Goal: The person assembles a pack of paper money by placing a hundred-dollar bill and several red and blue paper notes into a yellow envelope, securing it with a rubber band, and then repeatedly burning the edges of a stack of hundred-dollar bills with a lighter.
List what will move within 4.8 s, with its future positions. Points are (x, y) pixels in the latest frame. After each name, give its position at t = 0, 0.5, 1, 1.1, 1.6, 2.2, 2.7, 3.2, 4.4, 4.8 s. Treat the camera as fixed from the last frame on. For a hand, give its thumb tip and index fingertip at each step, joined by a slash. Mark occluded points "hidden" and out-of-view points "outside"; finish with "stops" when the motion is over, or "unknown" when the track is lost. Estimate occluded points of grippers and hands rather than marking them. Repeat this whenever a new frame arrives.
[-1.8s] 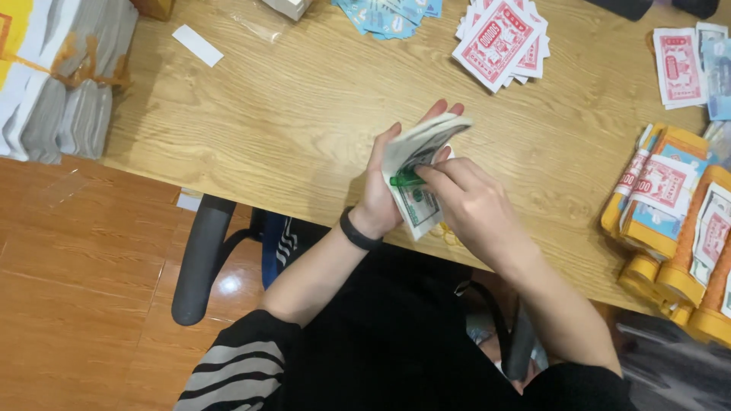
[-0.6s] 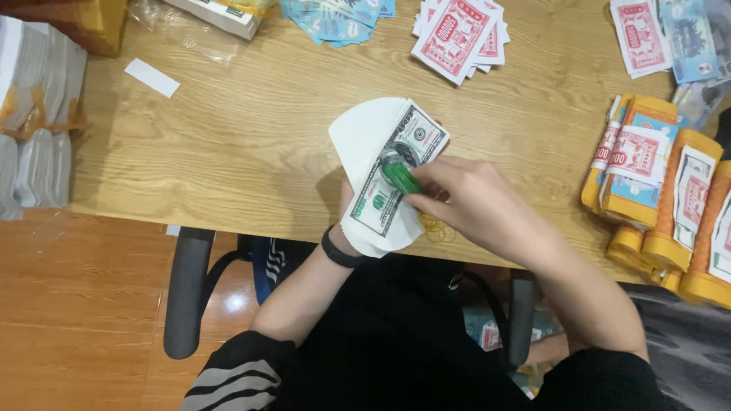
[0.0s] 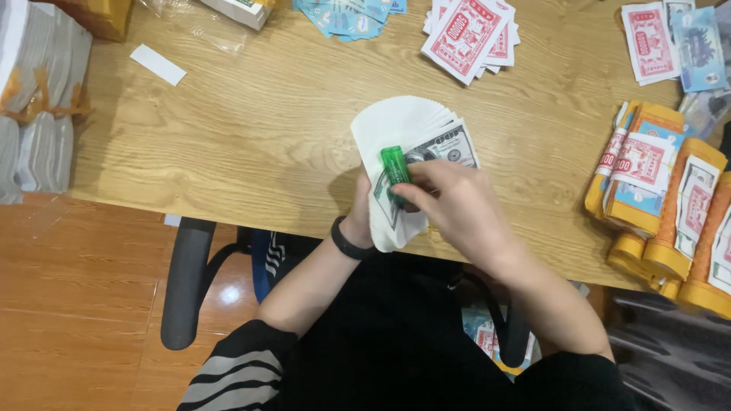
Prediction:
green lighter: (397, 174) (410, 177) (398, 203) (393, 193) (386, 193) (373, 149) (402, 119) (497, 166) stops
thick stack of hundred-dollar bills: (411, 169) (411, 173) (411, 169) (401, 168) (403, 169) (388, 149) (418, 105) (393, 190) (385, 194) (385, 193)
left hand: (332, 138)/(370, 132) (329, 137)/(364, 133) (331, 137)/(363, 134) (326, 136)/(359, 134) (349, 120)/(391, 116) (336, 113)/(393, 116) (387, 140)/(380, 102) (373, 182)/(384, 117) (413, 201)/(401, 172) (412, 203)/(401, 174)
right hand: (396, 186)/(407, 170) (411, 189)/(420, 172) (414, 195)/(413, 197) (399, 202)/(411, 194) (407, 186)/(395, 183) (370, 162)/(382, 136) (398, 131)/(413, 110) (495, 169)/(511, 142) (448, 167)/(429, 152) (441, 161)/(422, 151)

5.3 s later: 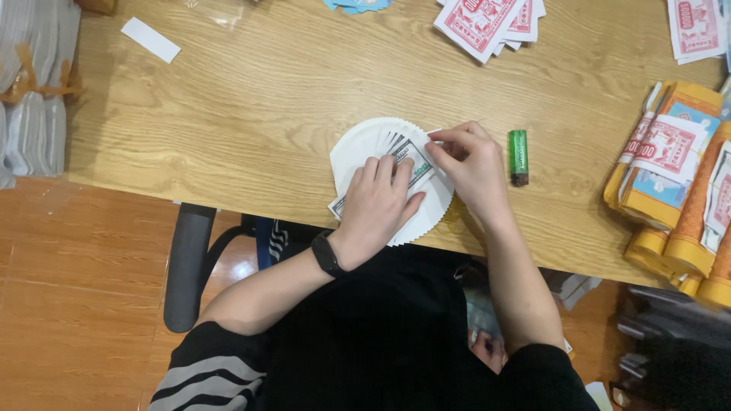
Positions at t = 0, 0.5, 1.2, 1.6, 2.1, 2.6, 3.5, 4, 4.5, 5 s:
thin bunch of hundred-dollar bills: hidden (407, 168) (411, 177) (463, 37) (449, 48) (430, 37) (596, 54) stops
left hand: (420, 193)/(410, 162) (425, 184)/(397, 161) (415, 141)/(420, 122) (441, 30)/(445, 25) (426, 45)/(439, 28) (416, 26)/(411, 17) (385, 63)/(384, 40) (362, 71)/(363, 47) (399, 163)/(412, 150) (403, 205)/(410, 194)
right hand: (432, 147)/(431, 136) (429, 158)/(435, 147) (442, 155)/(459, 133) (479, 53)/(485, 22) (457, 55)/(456, 25) (473, 53)/(475, 57) outside unknown

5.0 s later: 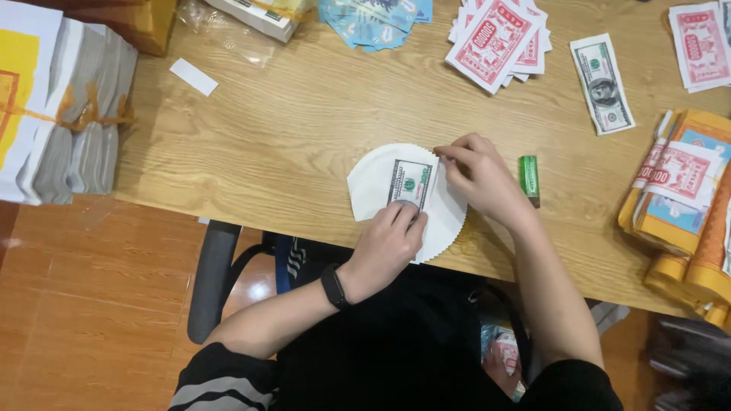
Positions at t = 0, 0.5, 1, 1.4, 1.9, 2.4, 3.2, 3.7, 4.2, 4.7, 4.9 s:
thick stack of hundred-dollar bills: (408, 203) (408, 204) (407, 204) (407, 203) (407, 206) (447, 222) stops
thin bunch of hundred-dollar bills: hidden hidden hidden hidden (414, 188) (432, 211) (504, 78) (490, 65) (490, 81) (572, 59) (614, 70)
left hand: (417, 226)/(423, 215) (417, 226)/(424, 215) (417, 227)/(424, 216) (418, 227)/(425, 216) (420, 224)/(422, 212) (420, 168)/(422, 156) (473, 84)/(486, 61) (468, 72)/(468, 67) (468, 79)/(473, 72) (474, 68)/(471, 33) (469, 66)/(465, 32)
right hand: (446, 164)/(438, 153) (451, 162)/(436, 151) (444, 158)/(429, 147) (433, 160)/(427, 149) (428, 183)/(434, 159) (453, 179)/(468, 149) (504, 80)/(509, 66) (494, 90)/(498, 73) (482, 94)/(490, 69) (646, 34)/(636, 27) (679, 60)/(677, 58)

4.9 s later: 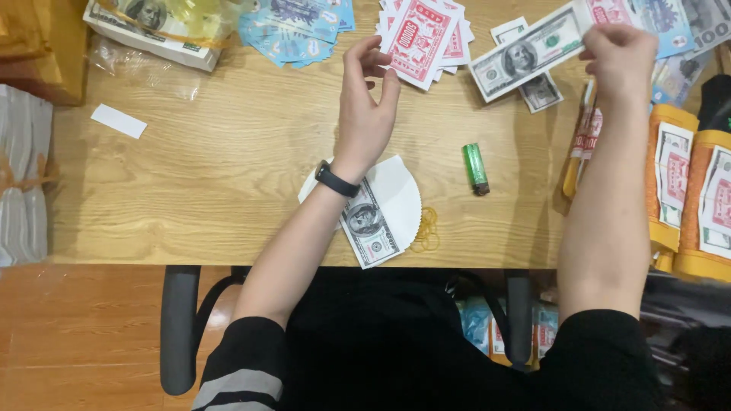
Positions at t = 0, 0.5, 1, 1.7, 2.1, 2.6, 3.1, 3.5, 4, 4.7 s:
thick stack of hundred-dollar bills: (368, 212) (368, 212) (368, 212) (357, 208) (357, 214) (358, 217) (390, 194) (433, 192) (424, 183) (424, 189)
left hand: (390, 72)/(379, 40) (387, 76)/(376, 47) (386, 76)/(377, 48) (389, 240)/(385, 217) (383, 244)/(381, 222) (381, 248)/(383, 224) (385, 252)/(383, 228) (388, 188)/(384, 165) (377, 185)/(379, 165) (366, 182)/(373, 172)
right hand: (587, 35)/(585, 33) (576, 53)/(574, 49) (593, 43)/(593, 42) (369, 194)/(371, 156) (353, 218)/(362, 188) (353, 223)/(365, 201) (390, 194)/(386, 174) (435, 191)/(437, 141) (428, 183)/(428, 131) (422, 192)/(418, 137)

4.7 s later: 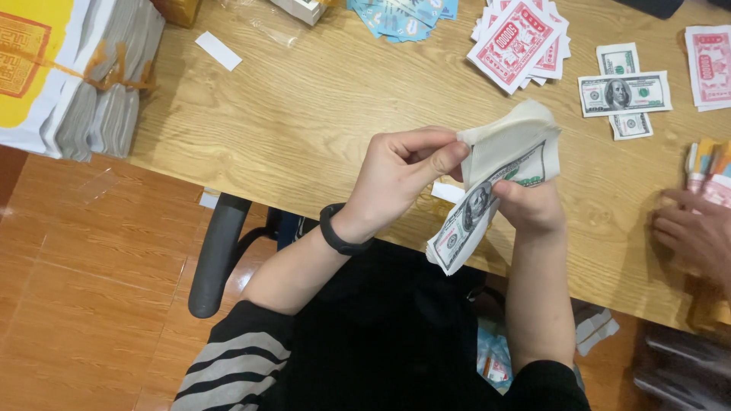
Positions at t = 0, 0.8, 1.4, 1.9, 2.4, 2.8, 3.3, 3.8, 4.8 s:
thick stack of hundred-dollar bills: (493, 183) (493, 184) (477, 183) (436, 213) (387, 174) (388, 178) (388, 178) (388, 178) (390, 169)
thin bunch of hundred-dollar bills: hidden hidden (467, 119) (455, 153) (505, 121) (504, 121) (504, 115) (651, 88) (639, 94)
left hand: (461, 150)/(470, 143) (462, 152)/(464, 132) (458, 166)/(473, 146) (435, 192)/(458, 173) (375, 136)/(369, 79) (476, 128)/(489, 96) (486, 113)/(483, 100) (410, 96)/(417, 87) (392, 180)/(395, 176)
right hand: (488, 186)/(500, 131) (489, 185)/(499, 135) (473, 186)/(488, 136) (534, 171)/(466, 152) (521, 119)/(526, 107) (500, 123)/(507, 106) (551, 137)/(556, 133) (690, 100)/(694, 116) (401, 219)/(398, 204)

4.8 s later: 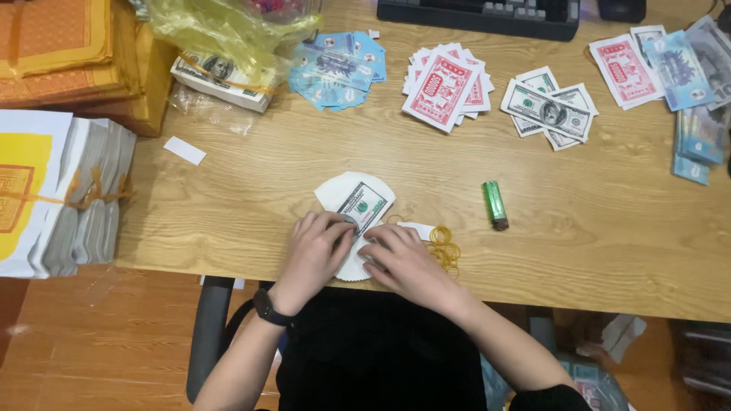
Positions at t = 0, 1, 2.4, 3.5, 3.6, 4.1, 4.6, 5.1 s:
thick stack of hundred-dollar bills: (354, 223) (351, 225) (333, 209) (421, 190) (422, 190) (454, 180) (458, 189) (452, 189)
left hand: (351, 235)/(354, 230) (338, 221)/(314, 191) (334, 205)/(325, 193) (418, 187)/(410, 169) (422, 189)/(414, 170) (412, 151)/(413, 140) (413, 156)/(415, 142) (411, 158)/(414, 143)
right hand: (368, 269)/(362, 255) (365, 263)/(363, 254) (399, 243)/(410, 215) (426, 197)/(453, 209) (420, 193)/(448, 209) (452, 176)/(455, 176) stops

